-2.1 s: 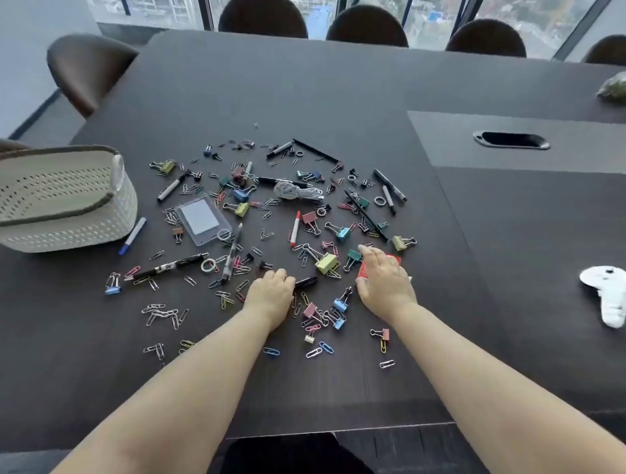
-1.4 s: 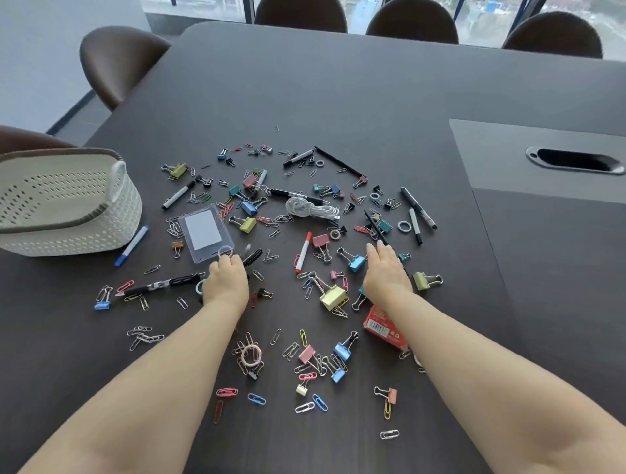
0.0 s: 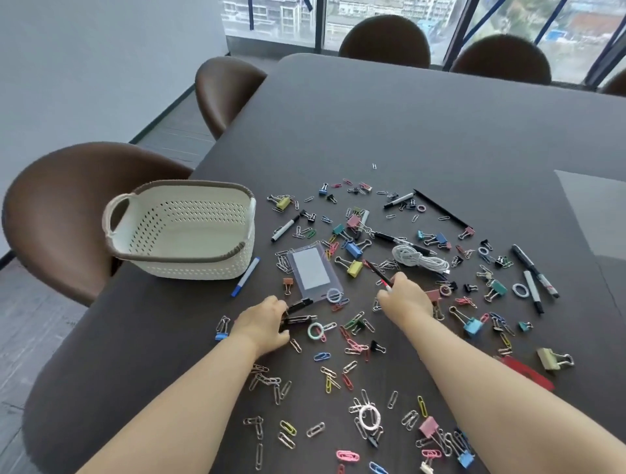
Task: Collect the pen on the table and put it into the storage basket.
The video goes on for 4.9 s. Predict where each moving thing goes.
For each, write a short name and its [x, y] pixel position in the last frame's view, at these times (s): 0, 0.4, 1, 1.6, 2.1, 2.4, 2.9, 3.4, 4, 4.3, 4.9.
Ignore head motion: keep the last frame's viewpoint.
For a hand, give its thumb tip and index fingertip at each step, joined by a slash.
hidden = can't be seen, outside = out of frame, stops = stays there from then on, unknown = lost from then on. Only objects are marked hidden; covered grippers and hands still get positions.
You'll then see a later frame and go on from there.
bunch of black, white and blue pens: [295, 309] [269, 276] [270, 270] [289, 260] [295, 211] [309, 210] [374, 194] [383, 189] [412, 181] [411, 187] [467, 204]
bunch of black and red pens: [380, 276] [346, 269] [348, 272] [372, 268] [379, 238] [395, 216] [411, 221] [427, 205] [441, 198] [443, 197] [533, 243]
left hand: [290, 327]/[284, 311] [262, 287]/[257, 277] [254, 284]/[260, 274] [282, 273]/[275, 268] [292, 228]/[280, 224] [304, 220]/[294, 223] [368, 215]/[362, 211] [374, 206]/[366, 207] [402, 198]/[395, 190] [403, 203]/[392, 199] [453, 226]/[451, 223]
right hand: [388, 291]/[394, 289] [357, 286]/[357, 283] [359, 290]/[359, 290] [381, 287]/[381, 287] [381, 248]/[385, 257] [397, 226]/[398, 228] [412, 231]/[419, 235] [423, 215]/[434, 218] [445, 207]/[451, 206] [448, 209]/[451, 205] [533, 255]/[536, 260]

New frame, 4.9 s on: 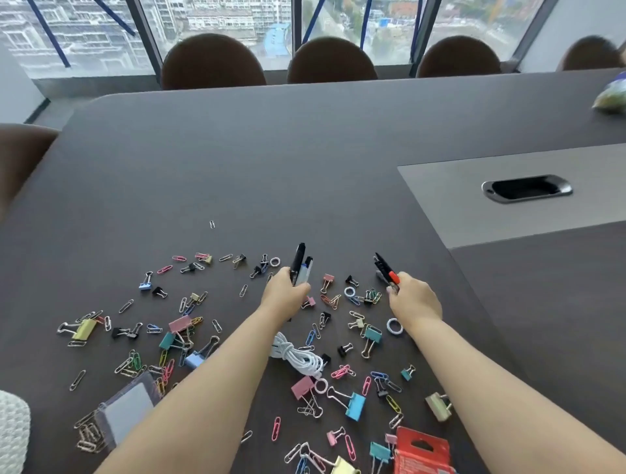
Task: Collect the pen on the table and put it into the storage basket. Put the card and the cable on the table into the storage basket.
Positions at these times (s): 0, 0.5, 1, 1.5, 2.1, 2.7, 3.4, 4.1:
bunch of black, white and blue pens: [300, 267] [327, 282] [293, 300] [160, 350] outside outside stops
bunch of black and red pens: [388, 273] [396, 280] [367, 283] [247, 328] outside outside outside outside
clear card holder: [130, 410] [130, 410] [130, 410] [130, 410] [130, 410] [130, 410] [136, 417] [141, 422]
left hand: [304, 285]/[301, 280] [335, 300]/[334, 295] [299, 320]/[295, 317] [158, 383]/[155, 373] outside outside outside outside/[164, 426]
right hand: [393, 285]/[399, 288] [406, 294]/[413, 287] [372, 293]/[383, 298] [227, 359]/[236, 362] outside outside outside outside/[252, 472]

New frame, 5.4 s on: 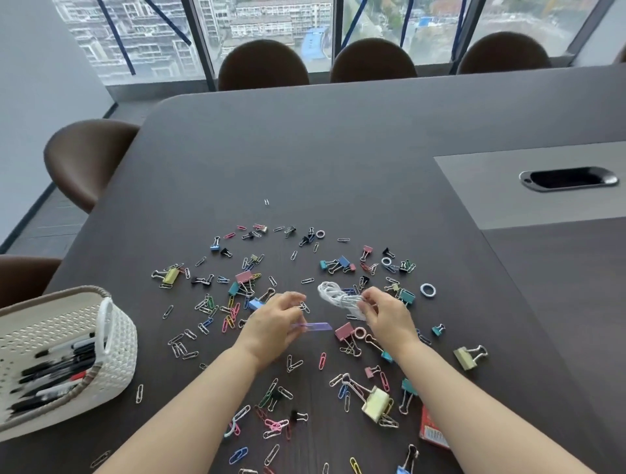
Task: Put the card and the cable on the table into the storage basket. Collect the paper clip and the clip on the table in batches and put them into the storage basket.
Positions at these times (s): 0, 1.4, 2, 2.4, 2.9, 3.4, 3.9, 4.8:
clear card holder: [309, 326] [361, 382] [62, 367] [36, 383] [0, 404] stops
coiled white cable: [342, 298] [361, 365] [42, 343] [47, 365] hidden hidden hidden hidden
red card package: [433, 428] [445, 421] [169, 358] [60, 355] [43, 376] [52, 370] stops
left hand: [303, 333]/[298, 332] [362, 384]/[348, 357] [17, 370]/[24, 348] [23, 367]/[27, 344] outside outside outside/[132, 432] outside/[219, 450]
right hand: [359, 302]/[362, 304] [436, 406]/[451, 399] [163, 354]/[168, 334] [40, 356]/[52, 329] [16, 361]/[16, 349] [44, 354]/[49, 349] [246, 443]/[251, 421] outside/[300, 431]

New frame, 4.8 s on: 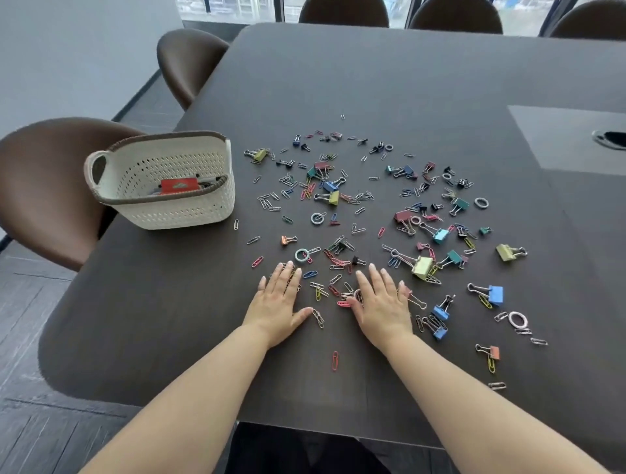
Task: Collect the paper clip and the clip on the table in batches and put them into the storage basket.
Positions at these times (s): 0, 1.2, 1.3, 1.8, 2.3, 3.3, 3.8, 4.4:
handful of paper clips with a ring: [284, 288] [369, 284] [364, 281] [353, 263] [355, 263] [337, 258] [200, 165] [147, 162]
handful of small binder clips and paper clips: [391, 298] [443, 321] [444, 317] [431, 279] [424, 268] [411, 264] [312, 173] [210, 147]
left hand: [317, 305]/[298, 265] [412, 319]/[393, 270] [398, 303]/[384, 260] [381, 275]/[362, 232] [373, 267]/[359, 257] [363, 239]/[341, 260] [225, 139]/[212, 168] [166, 165]/[163, 164]
right hand: [348, 293]/[360, 269] [426, 332]/[468, 294] [414, 332]/[454, 286] [402, 281]/[441, 244] [402, 265]/[421, 245] [398, 255]/[411, 261] [289, 163]/[306, 171] [177, 131]/[194, 140]

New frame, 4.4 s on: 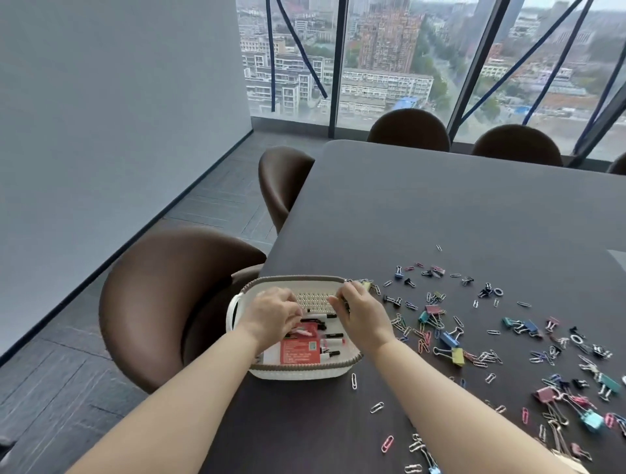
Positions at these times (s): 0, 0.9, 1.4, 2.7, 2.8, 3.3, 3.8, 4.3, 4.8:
handful of paper clips with a ring: [282, 313] [314, 336] [314, 336] hidden hidden hidden hidden hidden hidden
handful of small binder clips and paper clips: [349, 305] [331, 332] [331, 332] hidden hidden hidden hidden hidden hidden
handful of yellow and pink binder clips and paper clips: hidden hidden [463, 473] [560, 447] [544, 437] [544, 400] [535, 401] [534, 412] [535, 413]
left hand: [300, 318]/[298, 316] [311, 322]/[306, 325] [436, 446]/[407, 390] outside/[571, 434] [587, 468]/[552, 433] [589, 421]/[562, 382] [577, 415]/[543, 384] [583, 433]/[550, 386] [594, 439]/[556, 413]
right hand: [330, 296]/[342, 303] [350, 320]/[352, 300] [480, 428]/[481, 390] outside outside [608, 439]/[621, 409] [601, 431]/[611, 425] [616, 430]/[615, 420] [625, 451]/outside

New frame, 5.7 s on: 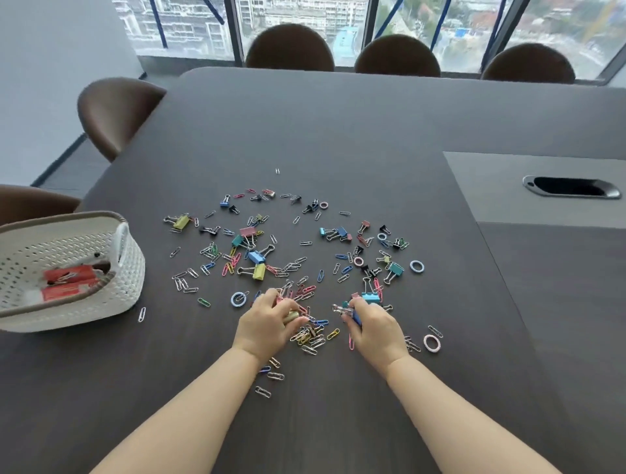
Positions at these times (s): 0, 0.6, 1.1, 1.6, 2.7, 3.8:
handful of yellow and pink binder clips and paper clips: [285, 313] [75, 257] [46, 278] [77, 291] [77, 291] hidden
handful of blue and green binder clips and paper clips: [355, 313] [172, 252] [91, 250] [103, 273] [103, 273] hidden
handful of paper clips with a yellow binder clip: hidden hidden hidden hidden [244, 287] [292, 290]
handful of paper clips with a teal binder clip: hidden hidden hidden hidden [360, 320] [390, 322]
left hand: [309, 317]/[294, 315] [66, 251]/[62, 244] [15, 268]/[6, 271] [5, 264]/[18, 269] [217, 358]/[218, 321] [321, 324]/[317, 270]
right hand: [346, 315]/[352, 311] [131, 252]/[144, 245] [32, 248]/[51, 241] [57, 253]/[72, 241] [220, 394]/[257, 335] [363, 325]/[425, 304]

